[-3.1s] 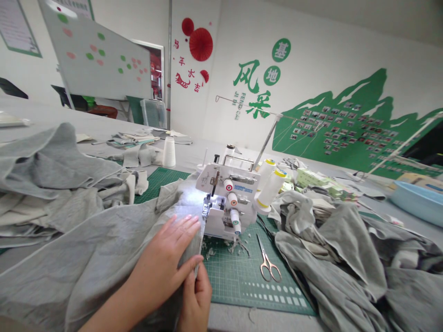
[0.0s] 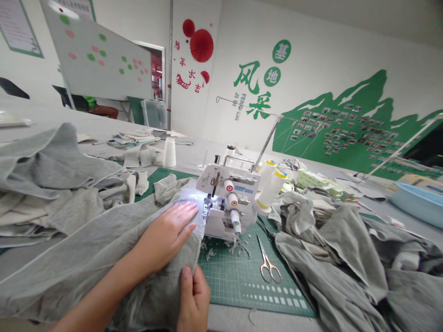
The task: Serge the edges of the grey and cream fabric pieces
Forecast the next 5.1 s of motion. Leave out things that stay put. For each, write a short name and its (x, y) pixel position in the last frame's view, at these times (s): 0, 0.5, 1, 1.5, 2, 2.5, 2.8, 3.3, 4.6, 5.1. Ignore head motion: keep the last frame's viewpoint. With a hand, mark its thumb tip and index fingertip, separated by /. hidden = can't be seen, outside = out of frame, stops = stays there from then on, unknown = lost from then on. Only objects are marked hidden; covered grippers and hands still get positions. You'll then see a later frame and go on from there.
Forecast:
grey fabric piece: (121, 245) (124, 240) (126, 238) (128, 244) (128, 244) (130, 240) (131, 240) (132, 237) (131, 228) (130, 221)
left hand: (195, 224)/(201, 209) (197, 218)/(201, 204) (194, 222)/(199, 209) (186, 253)/(199, 236) (189, 252)/(201, 231) (192, 245)/(202, 225) (194, 240)/(201, 221) (195, 236)/(200, 222) (183, 242)/(199, 234) (184, 248)/(203, 236)
right hand: (188, 267)/(172, 274) (188, 268)/(172, 278) (187, 268)/(174, 274) (187, 268)/(173, 273) (185, 269)/(172, 277) (186, 269)/(173, 275) (187, 269)/(172, 279) (185, 268)/(172, 273) (166, 267)/(170, 261) (160, 243)/(154, 262)

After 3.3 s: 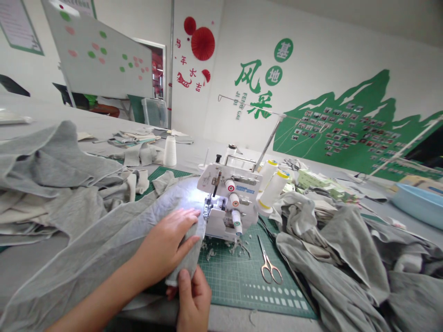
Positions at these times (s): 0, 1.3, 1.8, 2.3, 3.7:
grey fabric piece: (132, 237) (131, 227) (129, 221) (130, 218) (134, 210)
left hand: (196, 236)/(201, 222) (184, 242)/(200, 234) (184, 249)/(204, 236) (182, 251)/(204, 240) (182, 236)/(203, 230)
right hand: (185, 269)/(173, 273) (166, 267)/(171, 261) (160, 243)/(154, 262) (163, 246)/(157, 261) (142, 237)/(140, 228)

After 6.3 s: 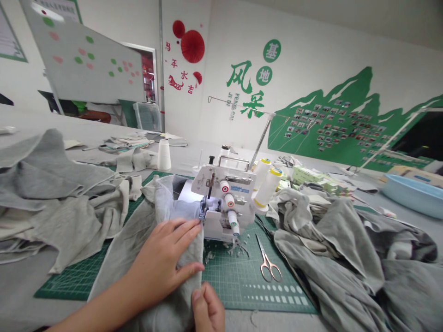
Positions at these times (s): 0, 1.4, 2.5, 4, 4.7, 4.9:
grey fabric piece: (147, 238) (146, 236) (151, 227) (151, 227) (152, 222) (155, 226)
left hand: (200, 264)/(204, 228) (190, 263)/(200, 235) (185, 262)/(194, 238) (194, 251)/(197, 225) (191, 252)/(196, 227) (183, 271)/(192, 241)

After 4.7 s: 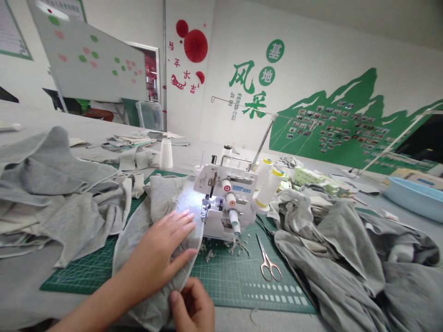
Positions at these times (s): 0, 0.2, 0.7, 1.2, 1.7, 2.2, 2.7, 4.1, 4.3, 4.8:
grey fabric piece: (155, 219) (158, 223) (158, 220) (158, 218) (159, 215) (162, 211) (163, 206) (166, 210) stops
left hand: (193, 249)/(198, 225) (185, 267)/(195, 238) (189, 255)/(197, 229) (190, 250)/(198, 225) (194, 245)/(198, 220) (200, 239)/(200, 214) (199, 234)/(200, 212) (182, 246)/(195, 237) (181, 247)/(194, 239) (184, 250)/(198, 237)
right hand: (174, 290)/(172, 300) (175, 289)/(173, 301) (166, 294)/(161, 309) (170, 289)/(164, 308) (176, 286)/(168, 307) (181, 279)/(170, 295) (186, 268)/(177, 284) (192, 258)/(182, 268) (192, 258)/(180, 265) (188, 263)/(176, 273)

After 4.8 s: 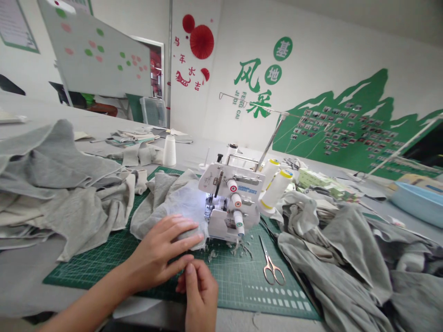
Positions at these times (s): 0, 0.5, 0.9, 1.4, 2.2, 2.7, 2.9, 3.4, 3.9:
grey fabric piece: (170, 206) (173, 195) (171, 193) (169, 194) (167, 199) (166, 201) (162, 206) (154, 221) (169, 252)
left hand: (188, 250)/(202, 237) (187, 244)/(202, 239) (189, 232)/(203, 234) (186, 235)/(204, 229) (189, 250)/(205, 224) (196, 259)/(208, 222) (200, 262)/(208, 224) (203, 261)/(208, 225) (196, 242)/(201, 222)
right hand: (191, 263)/(178, 272) (150, 282)/(156, 245) (130, 267)/(148, 224) (139, 269)/(140, 243) (161, 264)/(150, 274) (166, 273)/(174, 283) (172, 277)/(180, 287) (194, 268)/(203, 256) (188, 271)/(181, 273)

